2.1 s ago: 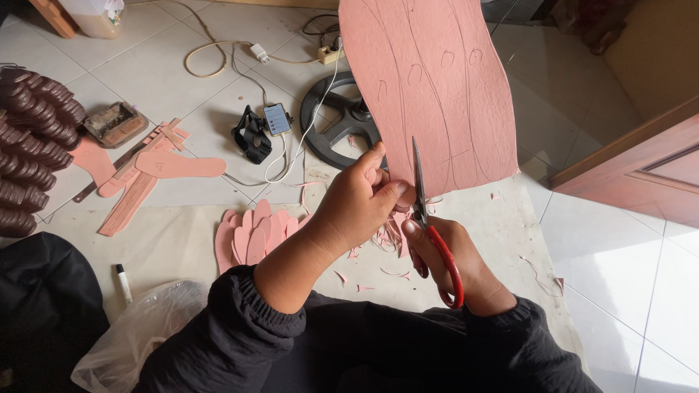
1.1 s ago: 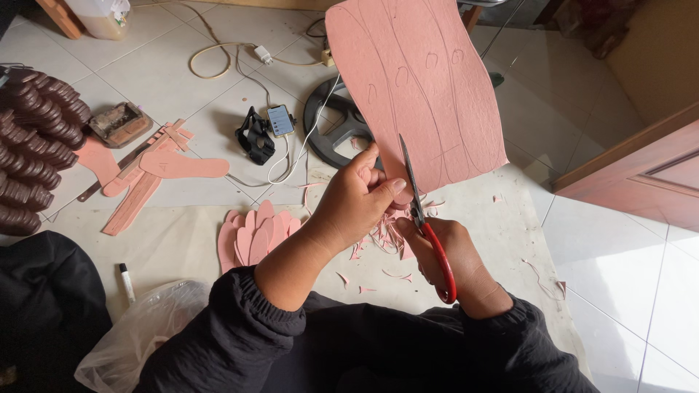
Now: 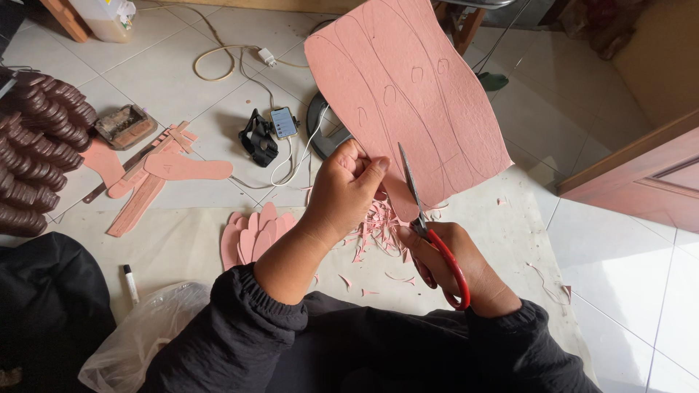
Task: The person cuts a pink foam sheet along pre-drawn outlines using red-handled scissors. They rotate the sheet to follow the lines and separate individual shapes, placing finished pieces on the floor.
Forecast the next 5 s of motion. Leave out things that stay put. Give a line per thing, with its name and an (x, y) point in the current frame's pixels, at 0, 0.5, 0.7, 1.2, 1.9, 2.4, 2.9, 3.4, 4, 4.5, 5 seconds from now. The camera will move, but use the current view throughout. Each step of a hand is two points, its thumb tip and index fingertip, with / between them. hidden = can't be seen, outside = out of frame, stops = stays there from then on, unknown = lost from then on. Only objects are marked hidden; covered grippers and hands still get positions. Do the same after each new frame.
pink foam sheet with drawn outlines: (408, 100) (404, 99) (403, 98) (384, 89) (423, 127) (427, 121) (430, 115) (426, 110) (422, 108) (418, 106) (413, 117)
red-handled scissors: (423, 229) (423, 229) (423, 228) (408, 231) (408, 233) (417, 230) (425, 228) (425, 225) (425, 222) (425, 221) (418, 229)
left hand: (386, 159)/(386, 160) (383, 158)/(383, 159) (382, 158)/(382, 159) (359, 137)/(361, 143) (381, 162)/(383, 173) (388, 168)/(397, 169) (393, 169)/(400, 170) (391, 167)/(399, 167) (391, 167)/(394, 175) (389, 166)/(392, 174) (373, 153)/(378, 151)
right hand: (402, 228)/(427, 269) (401, 229)/(422, 265) (400, 228)/(425, 263) (395, 232)/(410, 277) (391, 243)/(398, 267) (390, 237)/(392, 256) (397, 240)/(403, 257) (406, 244)/(414, 265) (407, 239)/(414, 261) (406, 237)/(417, 260) (397, 246)/(411, 266)

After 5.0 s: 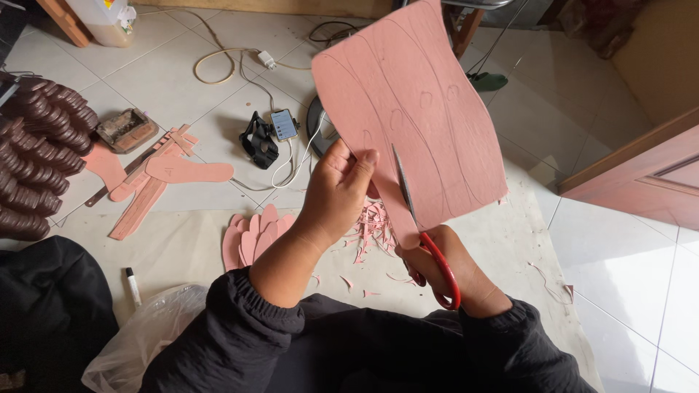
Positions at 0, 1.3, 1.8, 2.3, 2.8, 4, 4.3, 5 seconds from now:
pink foam sheet with drawn outlines: (412, 118) (408, 137) (411, 126) (408, 121) (419, 116) (419, 114) (417, 113) (404, 115)
red-handled scissors: (418, 229) (415, 241) (420, 228) (419, 235) (428, 222) (441, 218) (440, 217) (423, 225)
left hand: (373, 154)/(378, 152) (381, 163)/(378, 162) (381, 163)/(390, 163) (373, 156)/(378, 157) (379, 157)/(386, 166) (389, 155)/(396, 159) (388, 155)/(395, 157) (369, 148)/(376, 150)
right hand: (397, 247)/(411, 267) (395, 257)/(398, 285) (395, 242)/(399, 255) (403, 251)/(417, 276) (413, 236)/(404, 251) (412, 232)/(422, 241) (413, 231)/(422, 235) (398, 242)/(403, 253)

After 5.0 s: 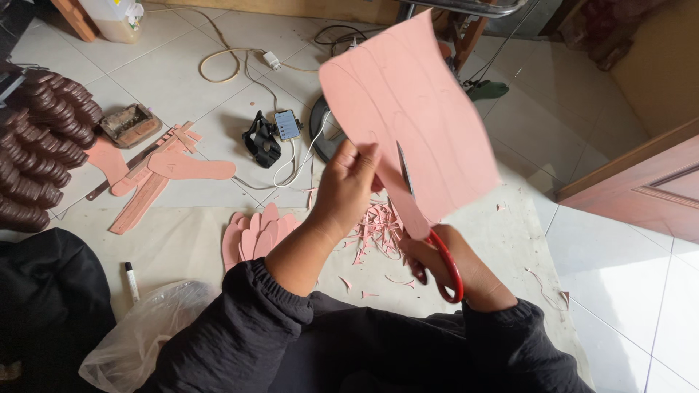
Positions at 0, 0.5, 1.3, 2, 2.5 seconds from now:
pink foam sheet with drawn outlines: (408, 118) (383, 109) (408, 144) (415, 148) (417, 141)
red-handled scissors: (424, 226) (412, 245) (420, 241) (420, 229) (418, 226)
left hand: (373, 149)/(379, 152) (357, 141)/(359, 146) (371, 159)/(358, 173) (381, 171)/(389, 179) (384, 177)/(394, 183)
right hand: (399, 242)/(404, 254) (401, 260)/(410, 285) (407, 258)/(418, 289) (408, 241)/(404, 257) (402, 232)/(398, 247)

